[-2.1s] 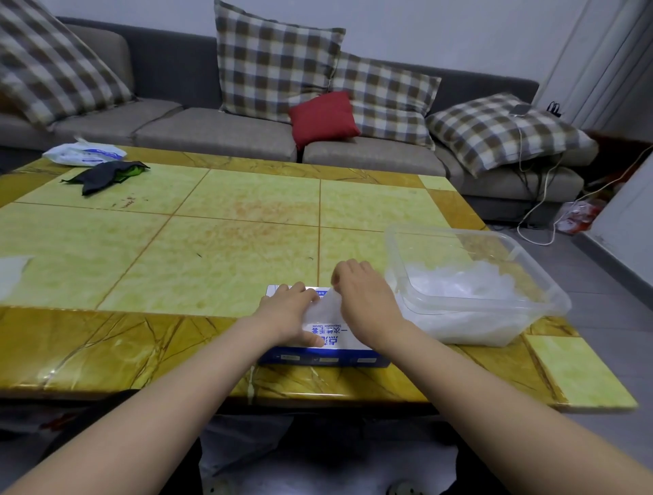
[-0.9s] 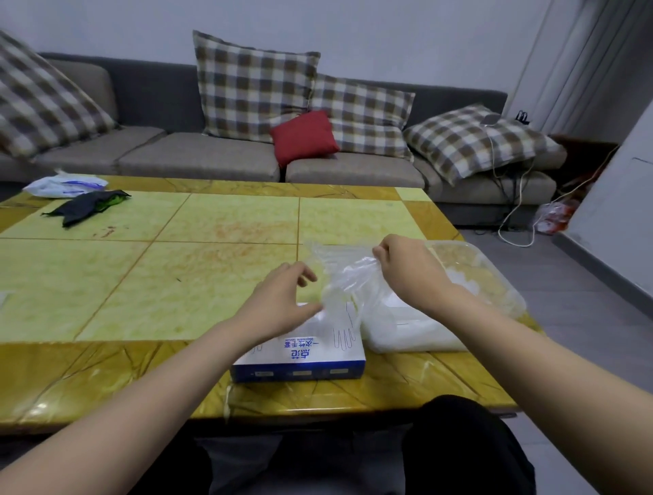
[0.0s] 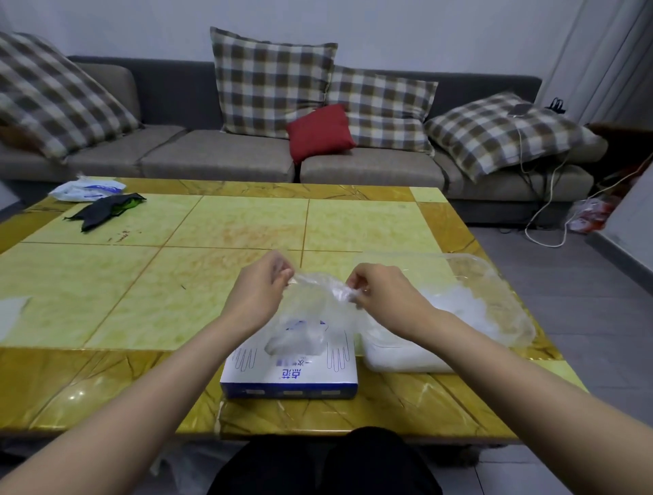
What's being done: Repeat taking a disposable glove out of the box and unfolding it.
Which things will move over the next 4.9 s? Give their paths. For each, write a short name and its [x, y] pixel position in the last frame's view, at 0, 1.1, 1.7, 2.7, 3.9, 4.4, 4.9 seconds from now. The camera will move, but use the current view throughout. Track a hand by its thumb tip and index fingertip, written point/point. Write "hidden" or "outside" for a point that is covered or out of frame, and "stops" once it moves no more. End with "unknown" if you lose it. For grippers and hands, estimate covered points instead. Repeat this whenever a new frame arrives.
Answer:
blue and white glove box: [292, 358] [292, 358] [292, 358] [292, 358] [286, 347] [266, 332] [280, 335]
clear disposable glove: [316, 306] [301, 302] [331, 333] [283, 284] [316, 327] [314, 317] [353, 299]
left hand: [286, 267]/[290, 273] [257, 264]/[261, 271] [329, 285]/[322, 279] [260, 283]/[259, 284] [276, 369]/[281, 337] [273, 339]/[275, 301] [320, 260]/[336, 263]
right hand: [352, 288]/[349, 290] [337, 292]/[335, 288] [334, 264]/[331, 267] [349, 312]/[331, 312] [357, 308]/[346, 299] [354, 300]/[337, 292] [375, 311]/[384, 289]

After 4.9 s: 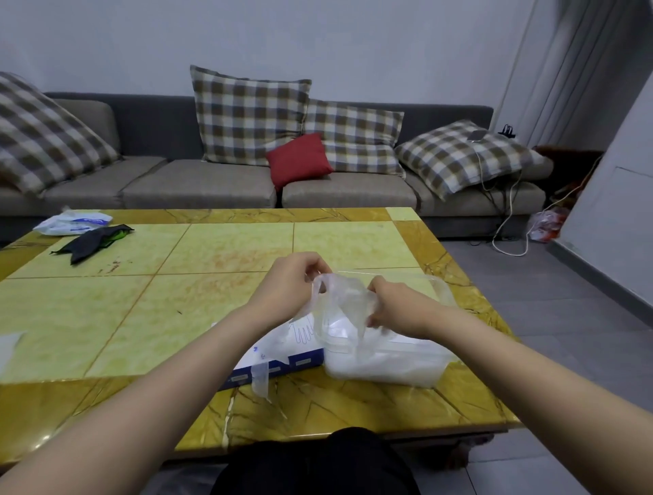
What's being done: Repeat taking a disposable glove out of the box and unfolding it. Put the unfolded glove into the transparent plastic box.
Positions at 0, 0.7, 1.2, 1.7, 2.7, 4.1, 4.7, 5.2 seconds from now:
clear disposable glove: [345, 308] [397, 284] [406, 276] [376, 261] [376, 253] [376, 324] [376, 335] [375, 328]
left hand: [315, 276]/[329, 278] [362, 264]/[368, 235] [388, 251]/[385, 256] [347, 242]/[347, 248] [357, 213]/[357, 218] [338, 321]/[342, 333] [341, 350]/[367, 322] [354, 292]/[361, 283]
right hand: [364, 318]/[370, 299] [442, 267]/[437, 268] [412, 254]/[426, 247] [400, 260]/[399, 265] [417, 235]/[415, 232] [408, 346]/[397, 340] [400, 359]/[379, 323] [378, 302]/[375, 299]

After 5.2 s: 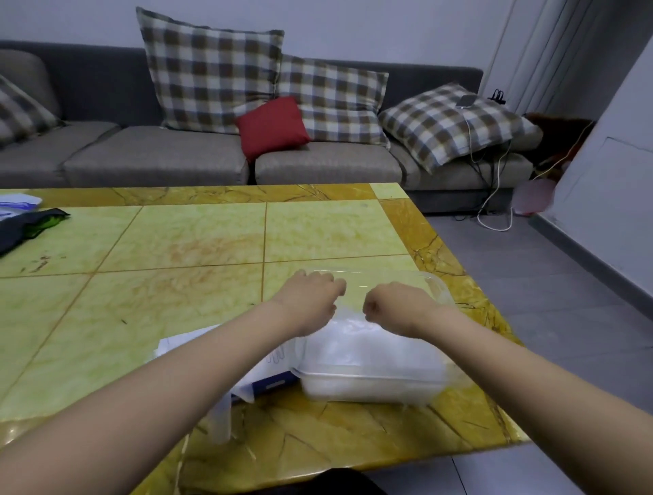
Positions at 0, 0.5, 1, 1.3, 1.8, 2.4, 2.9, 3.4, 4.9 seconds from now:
clear disposable glove: [225, 403] [225, 403] [213, 377] [225, 349] [287, 305] [325, 303] [365, 280] [354, 309] [360, 340]
left hand: [336, 299]/[344, 285] [219, 351]/[221, 327] [213, 401]/[223, 339] [220, 392]/[222, 337] [247, 287]/[256, 303] [318, 277]/[278, 229] [315, 286]/[315, 291] [328, 266]/[339, 269] [333, 295]/[344, 302]
right hand: [365, 309]/[361, 302] [230, 363]/[235, 322] [257, 333]/[247, 333] [270, 284]/[281, 292] [344, 272]/[365, 303] [359, 269]/[359, 278] [422, 298]/[419, 283] [369, 273]/[358, 258] [369, 297]/[369, 295]

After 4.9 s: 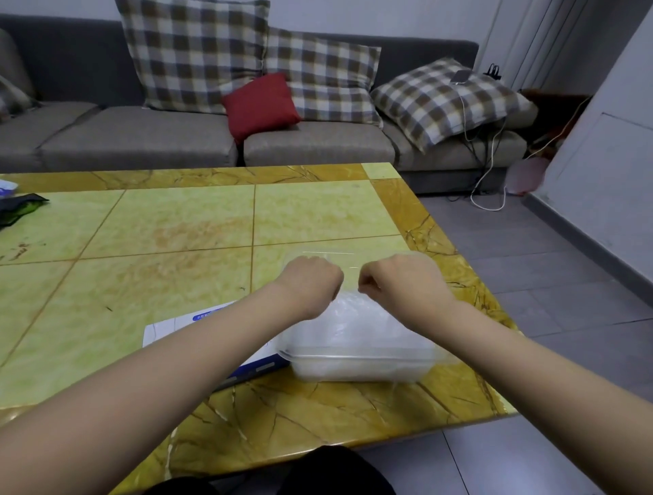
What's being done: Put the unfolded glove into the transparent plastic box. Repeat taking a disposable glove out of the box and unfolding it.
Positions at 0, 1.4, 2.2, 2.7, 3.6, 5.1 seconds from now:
clear disposable glove: hidden hidden hidden hidden [196, 353] [248, 316]
left hand: [321, 277]/[334, 284] [211, 347]/[215, 317] [217, 369]/[221, 326] [198, 340]/[203, 341] [213, 368]/[205, 325] [214, 367]/[215, 314]
right hand: [358, 277]/[359, 276] [240, 334]/[215, 306] [237, 316]/[230, 316] [239, 346]/[227, 334] [214, 330]/[204, 332] [275, 258]/[270, 258]

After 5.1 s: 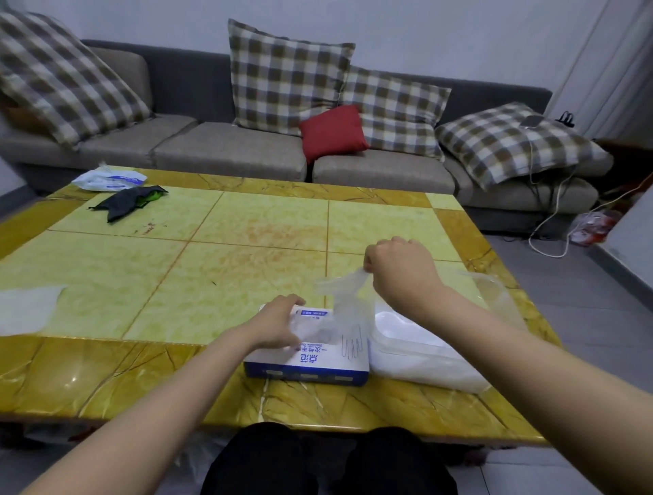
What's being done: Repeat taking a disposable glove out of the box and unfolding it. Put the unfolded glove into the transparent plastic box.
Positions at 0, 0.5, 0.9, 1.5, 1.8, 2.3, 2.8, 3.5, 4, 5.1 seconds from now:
clear disposable glove: [345, 301] [366, 301] [371, 308] [396, 307] [396, 307] [419, 299] [452, 252] [434, 312] [428, 336] [430, 326]
left hand: [303, 341]/[304, 299] [350, 280]/[352, 292] [361, 276]/[365, 290] [352, 286]/[355, 298] [380, 283]/[363, 241] [397, 257]/[398, 261] [395, 252]/[412, 256] [411, 303]/[406, 307] [386, 332]/[408, 317] [298, 335]/[301, 315]
right hand: [375, 257]/[367, 258] [407, 267]/[401, 269] [380, 280]/[378, 273] [417, 262]/[409, 269] [410, 261]/[412, 267] [438, 288]/[439, 279] [505, 281]/[475, 282] [446, 308]/[437, 306] [450, 353]/[445, 339] [333, 323]/[320, 312]

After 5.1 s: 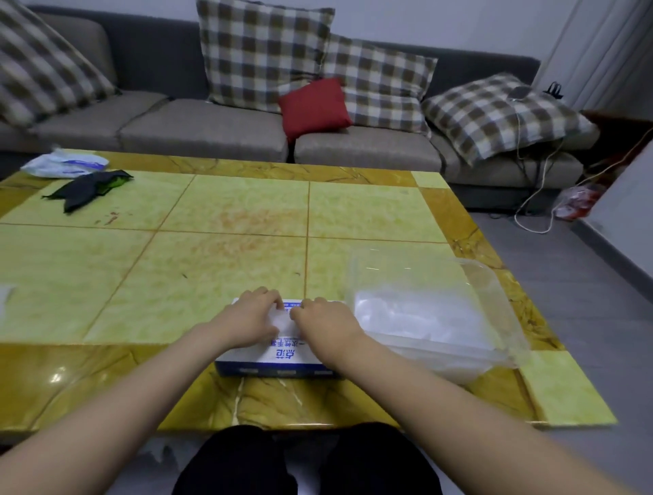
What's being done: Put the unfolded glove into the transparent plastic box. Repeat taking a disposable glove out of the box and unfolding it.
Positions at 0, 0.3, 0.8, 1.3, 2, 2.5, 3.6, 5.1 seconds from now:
clear disposable glove: hidden [277, 323] [270, 322] [285, 332] [312, 315] [306, 296] [374, 270] [449, 252]
left hand: [275, 329]/[278, 308] [263, 304]/[269, 302] [277, 297]/[279, 291] [289, 354]/[283, 307] [302, 333]/[292, 315] [297, 308]/[291, 310] [310, 283]/[321, 264] [444, 222]/[451, 226]
right hand: [310, 317]/[297, 305] [292, 316]/[300, 316] [271, 315]/[277, 311] [296, 307]/[290, 310] [314, 277]/[324, 279] [293, 304]/[309, 306] [428, 237]/[427, 248] [467, 244]/[480, 244]

